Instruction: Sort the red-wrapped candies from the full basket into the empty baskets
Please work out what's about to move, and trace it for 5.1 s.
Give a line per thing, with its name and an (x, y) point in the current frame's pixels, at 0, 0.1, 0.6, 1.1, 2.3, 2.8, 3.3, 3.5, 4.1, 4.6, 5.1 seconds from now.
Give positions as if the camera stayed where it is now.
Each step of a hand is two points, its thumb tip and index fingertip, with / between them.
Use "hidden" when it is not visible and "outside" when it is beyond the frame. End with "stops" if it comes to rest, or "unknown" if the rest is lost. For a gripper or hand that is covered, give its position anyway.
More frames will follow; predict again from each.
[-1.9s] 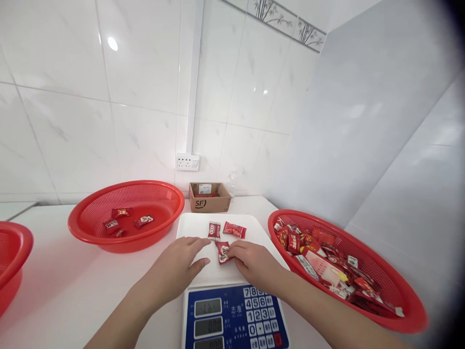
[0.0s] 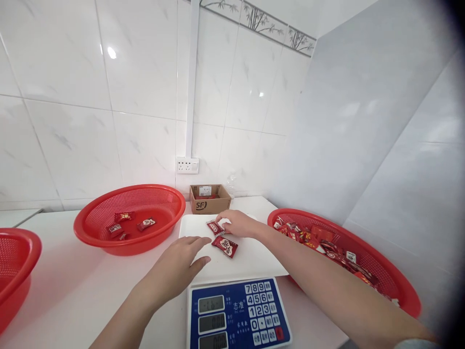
flat red candy with round logo: hidden hidden hidden hidden hidden hidden hidden hidden hidden (263, 225) (241, 248)
left hand: (208, 254)/(213, 241) (208, 255)/(214, 242) (209, 257)/(214, 244) (209, 259)/(214, 244) (210, 251)/(215, 244) (212, 251)/(216, 243) (214, 252)/(218, 245) (214, 252)/(218, 245) (215, 254)/(219, 244) (208, 240)/(207, 234) (209, 242)/(208, 236)
right hand: (225, 224)/(216, 225) (229, 232)/(222, 233) (233, 263)/(223, 255) (227, 260)/(217, 248) (285, 254)/(284, 255) (284, 250)/(287, 252) (286, 253)/(285, 255) (285, 251)/(286, 253) (285, 244)/(286, 249) (268, 226)/(259, 225) (244, 252)/(237, 242)

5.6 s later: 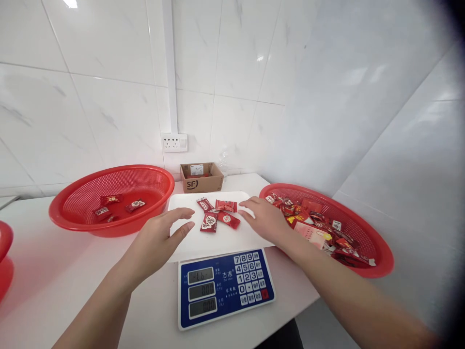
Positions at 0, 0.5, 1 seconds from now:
right hand: (241, 209)/(238, 206) (265, 203)/(262, 207) (285, 251)/(286, 270)

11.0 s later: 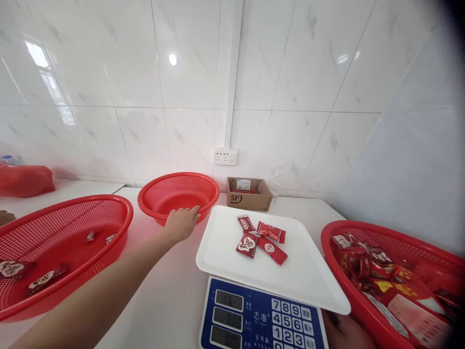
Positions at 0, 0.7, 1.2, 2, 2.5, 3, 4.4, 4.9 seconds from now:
small red candy with white lettering: (246, 224) (246, 224) (246, 224) (246, 224) (256, 224) hidden hidden (164, 212)
flat red candy with round logo: (272, 250) (272, 250) (272, 250) (272, 250) (272, 250) (274, 238) hidden hidden
left hand: (197, 220)/(195, 212) (200, 216)/(198, 209) (257, 248)/(255, 229) (201, 205)/(210, 204) (270, 248)/(263, 217) (287, 249)/(274, 232) (205, 196)/(203, 192) (209, 207)/(210, 204)

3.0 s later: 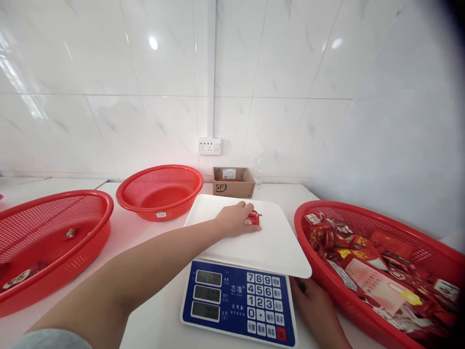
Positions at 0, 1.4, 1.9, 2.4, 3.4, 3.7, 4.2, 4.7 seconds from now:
bright red crimped candy: (254, 213) hidden hidden hidden (178, 199) stops
red candy with white label: hidden hidden hidden hidden hidden (323, 249) (301, 205) (221, 223)
dark maroon candy packet: hidden hidden hidden hidden hidden hidden (312, 211) (230, 227)
left hand: (262, 230)/(252, 216) (183, 186)/(182, 182) (187, 196)/(190, 193) (188, 199)/(192, 195) (198, 211)/(201, 205) (201, 216)/(205, 210) (202, 216)/(205, 210) (212, 240)/(221, 223)
right hand: (286, 274)/(282, 275) (294, 278)/(288, 281) (339, 254)/(328, 251) (320, 253)/(328, 248) (332, 273)/(327, 269) (332, 263)/(338, 264) (309, 218)/(318, 221) (239, 222)/(239, 219)

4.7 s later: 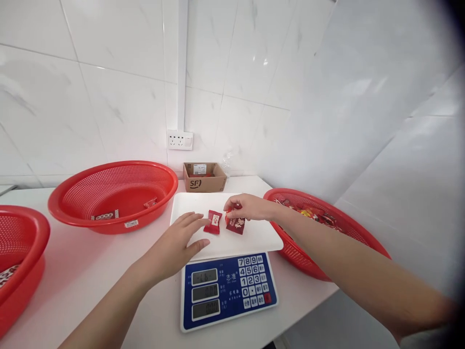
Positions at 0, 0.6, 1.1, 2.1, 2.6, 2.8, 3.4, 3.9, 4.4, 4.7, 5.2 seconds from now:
dark maroon candy packet: (235, 224) (240, 229) (231, 238) (232, 235) (233, 234) (233, 234) (233, 234) (233, 234) (232, 231) stops
left hand: (208, 240)/(212, 222) (213, 251)/(217, 230) (211, 252)/(216, 231) (210, 252)/(215, 232) (218, 256)/(221, 234) (221, 259)/(223, 236) (218, 255)/(219, 232) unknown
right hand: (227, 217)/(225, 214) (233, 221)/(226, 220) (231, 232)/(223, 223) (237, 228)/(222, 228) (234, 227)/(223, 220) (234, 227)/(220, 221) (230, 215)/(222, 212) (225, 225)/(210, 221) (231, 229)/(223, 221) (234, 215)/(225, 210) (235, 218)/(227, 216)

